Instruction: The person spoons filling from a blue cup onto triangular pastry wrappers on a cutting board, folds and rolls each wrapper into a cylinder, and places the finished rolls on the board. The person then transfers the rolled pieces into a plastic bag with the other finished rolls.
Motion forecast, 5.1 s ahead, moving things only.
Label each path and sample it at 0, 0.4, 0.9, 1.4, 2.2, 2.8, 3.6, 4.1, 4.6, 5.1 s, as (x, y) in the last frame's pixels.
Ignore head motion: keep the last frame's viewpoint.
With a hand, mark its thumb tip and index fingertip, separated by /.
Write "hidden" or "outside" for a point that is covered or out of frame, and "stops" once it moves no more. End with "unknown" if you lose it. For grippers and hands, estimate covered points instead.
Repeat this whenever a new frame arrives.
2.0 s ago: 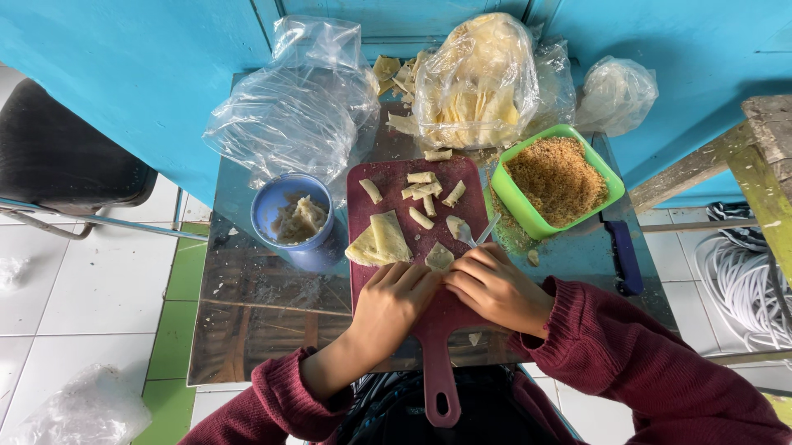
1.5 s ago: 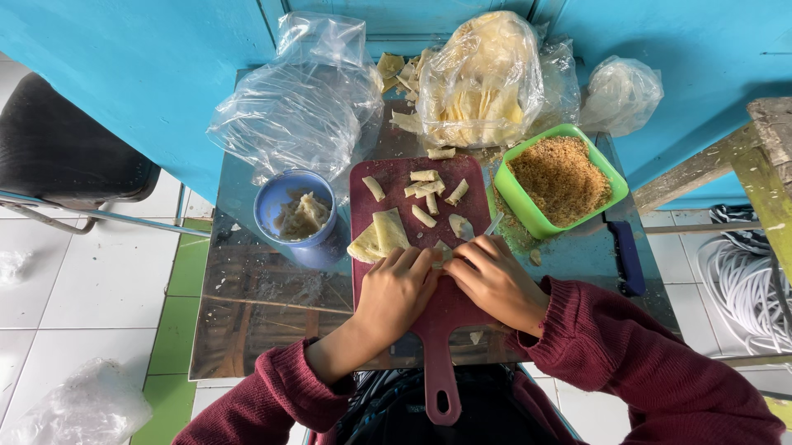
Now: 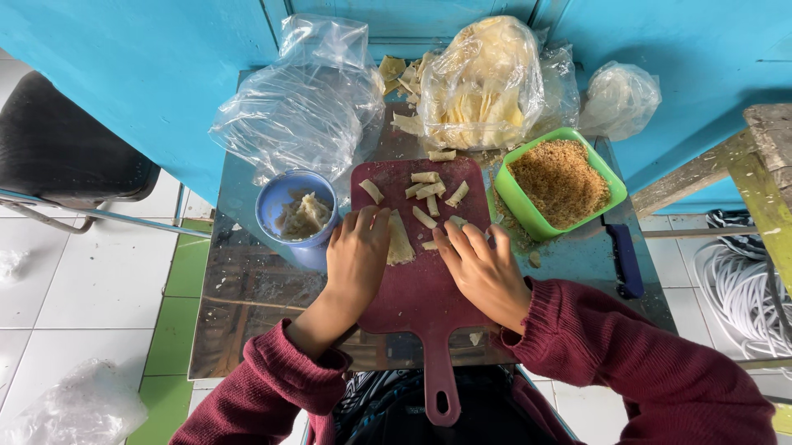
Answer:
white plastic spoon: (459, 224) (459, 224) (472, 238) (463, 246) (445, 250) (447, 244) (447, 247) (446, 246) (463, 250) (468, 221)
pastry wrapper roll: (432, 245) (432, 172) (400, 146) stops
pastry wrapper roll: (398, 240) (407, 241) (456, 285) (430, 288) (429, 288) (428, 285) stops
left hand: (384, 227)/(386, 209) (400, 229)/(400, 222) (456, 283)/(459, 271) (433, 286)/(434, 269) (426, 319)/(419, 283) (426, 311)/(425, 286) (429, 308)/(422, 289) (425, 308)/(427, 292) (443, 308)/(440, 300) (436, 313)/(434, 299)
right hand: (459, 258)/(443, 231) (460, 214)/(450, 177) (489, 260)/(488, 237) (500, 253)/(479, 243) (485, 268)/(455, 252) (478, 260)/(464, 256) (471, 267)/(461, 254) (467, 268)/(459, 254) (494, 251)/(482, 235) (503, 240)/(497, 225)

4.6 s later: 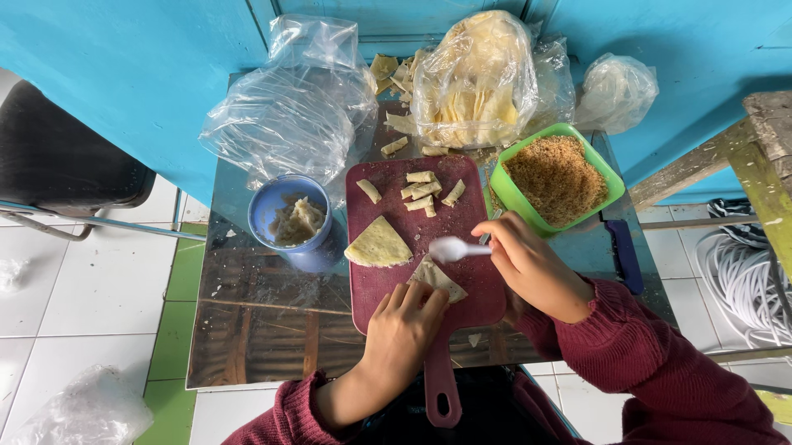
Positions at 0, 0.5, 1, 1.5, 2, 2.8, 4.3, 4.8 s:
white plastic spoon: (460, 250) (464, 221) (463, 245) stops
left hand: (443, 308)/(439, 300) (436, 314)/(433, 299) (424, 305)/(417, 287) (409, 283)/(401, 278) (411, 289)/(407, 282) (422, 298)/(399, 279) (411, 316)/(420, 291) (425, 309)/(421, 291)
right hand: (492, 249)/(480, 233) (502, 237)/(495, 223) (558, 186)/(563, 166) (550, 195)/(552, 193) (481, 238)/(481, 235) (443, 294)/(433, 285) (444, 295)/(434, 279) (446, 293)/(442, 290)

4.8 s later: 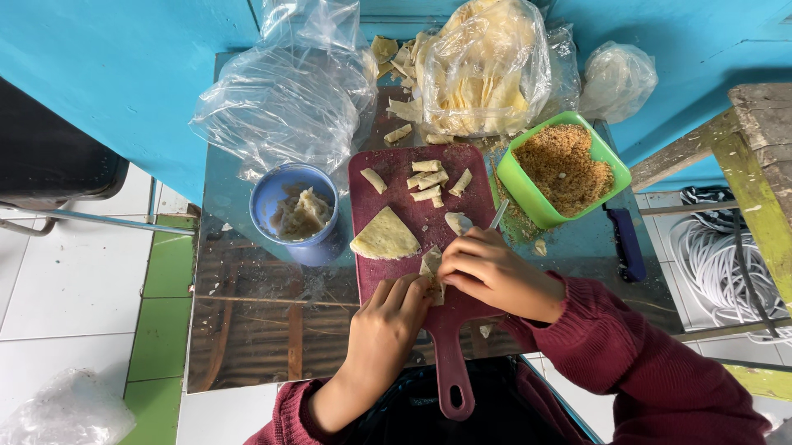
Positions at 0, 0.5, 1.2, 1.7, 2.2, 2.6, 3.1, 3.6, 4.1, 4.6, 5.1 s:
pastry wrapper roll: (432, 274) (429, 275) (430, 265) (427, 265) (427, 259) (426, 257) (427, 251) (426, 247) (419, 246) (437, 196) (428, 146)
left hand: (428, 301)/(424, 282) (408, 309)/(416, 282) (417, 283)/(416, 274) (406, 297)/(419, 276) (419, 276)/(415, 269) (419, 278)/(417, 264) (412, 270)/(419, 255) (410, 271)/(419, 245) (368, 242)/(376, 206) (369, 239)/(374, 219) (396, 248)/(392, 241)
right hand: (448, 284)/(445, 281) (441, 292)/(433, 280) (435, 286)/(435, 275) (436, 297)/(434, 283) (438, 282)/(433, 269) (435, 288)/(430, 268) (432, 270)/(435, 260) (442, 266)/(436, 248) (443, 260)/(432, 233) (450, 206)/(450, 193) (432, 262)/(418, 250)

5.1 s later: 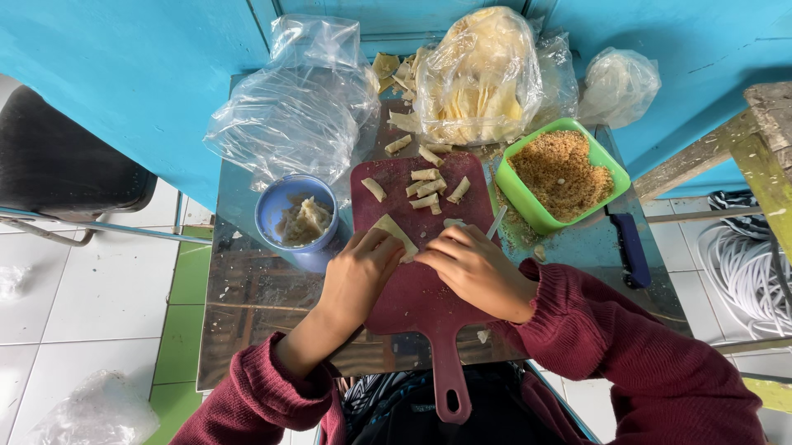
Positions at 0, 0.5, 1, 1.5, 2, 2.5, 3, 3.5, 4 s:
white plastic spoon: (455, 224) (455, 224) (455, 224) (468, 236) (462, 242) (455, 244) (457, 243) (474, 214) (476, 237)
pastry wrapper roll: (395, 235) (393, 234) (357, 214) (440, 264) (447, 272) stops
left hand: (401, 255)/(397, 248) (394, 246)/(386, 240) (331, 213)/(323, 206) (452, 287)/(453, 279) (448, 312)/(459, 292) (445, 318)/(461, 291) stops
right hand: (436, 269)/(422, 257) (424, 264)/(409, 251) (418, 272)/(394, 251) (471, 249)/(480, 238) (486, 249)/(468, 240) (474, 256)/(467, 254) (476, 256)/(461, 245) (486, 241)/(481, 228) (530, 216)/(535, 214)

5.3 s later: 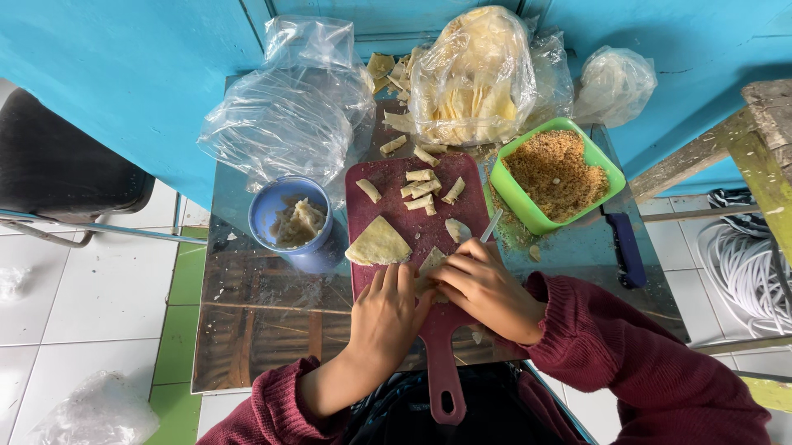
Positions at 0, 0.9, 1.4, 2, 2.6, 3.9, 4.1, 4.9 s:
pastry wrapper roll: (434, 267) (446, 275) (440, 273) (438, 270) (436, 261) (435, 259) (435, 255) (428, 247)
left hand: (430, 294)/(412, 275) (435, 298)/(432, 284) (426, 314)/(439, 283) (417, 304)/(425, 289) (432, 282)/(425, 273) (419, 283)/(429, 258) (418, 282)/(429, 256) (379, 248)/(370, 218)
right hand: (438, 291)/(429, 276) (470, 283)/(479, 272) (457, 288)/(457, 277) (449, 311)/(445, 292) (446, 284)/(448, 275) (448, 277)/(447, 267) (451, 271)/(447, 258) (446, 254)/(440, 241)

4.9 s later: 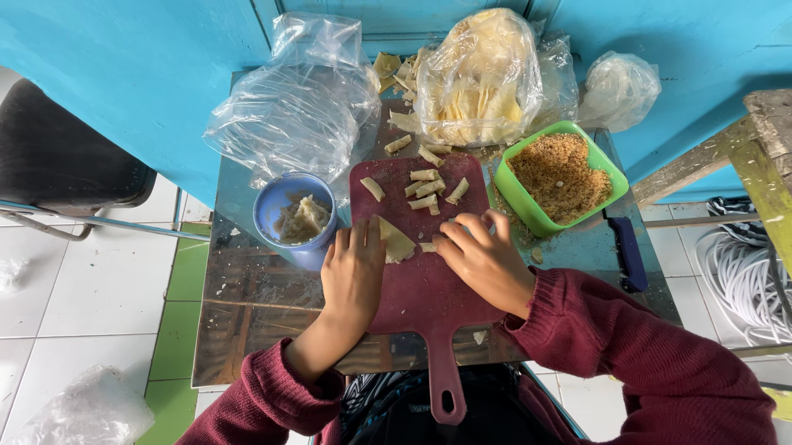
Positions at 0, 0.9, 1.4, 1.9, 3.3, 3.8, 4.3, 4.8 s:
white plastic spoon: (470, 236) (470, 236) (470, 236) hidden (446, 237) (443, 240) (443, 241) (465, 224)
pastry wrapper roll: (429, 247) (438, 179) stops
triangular pastry wrapper: (395, 241) (391, 235) (385, 232) (366, 220) (441, 265) stops
left hand: (380, 248)/(373, 217) (395, 248)/(391, 244) (374, 228)/(364, 224) (360, 211)/(348, 212) (429, 306)/(444, 280) (430, 306)/(443, 280) (430, 307)/(443, 279) (433, 300)/(444, 276)
right hand: (447, 255)/(441, 241) (431, 264)/(412, 252) (421, 276)/(400, 253) (436, 260)/(417, 246) (471, 249)/(465, 246) (469, 257)/(459, 248) (474, 256)/(456, 246) (477, 233)/(478, 227)

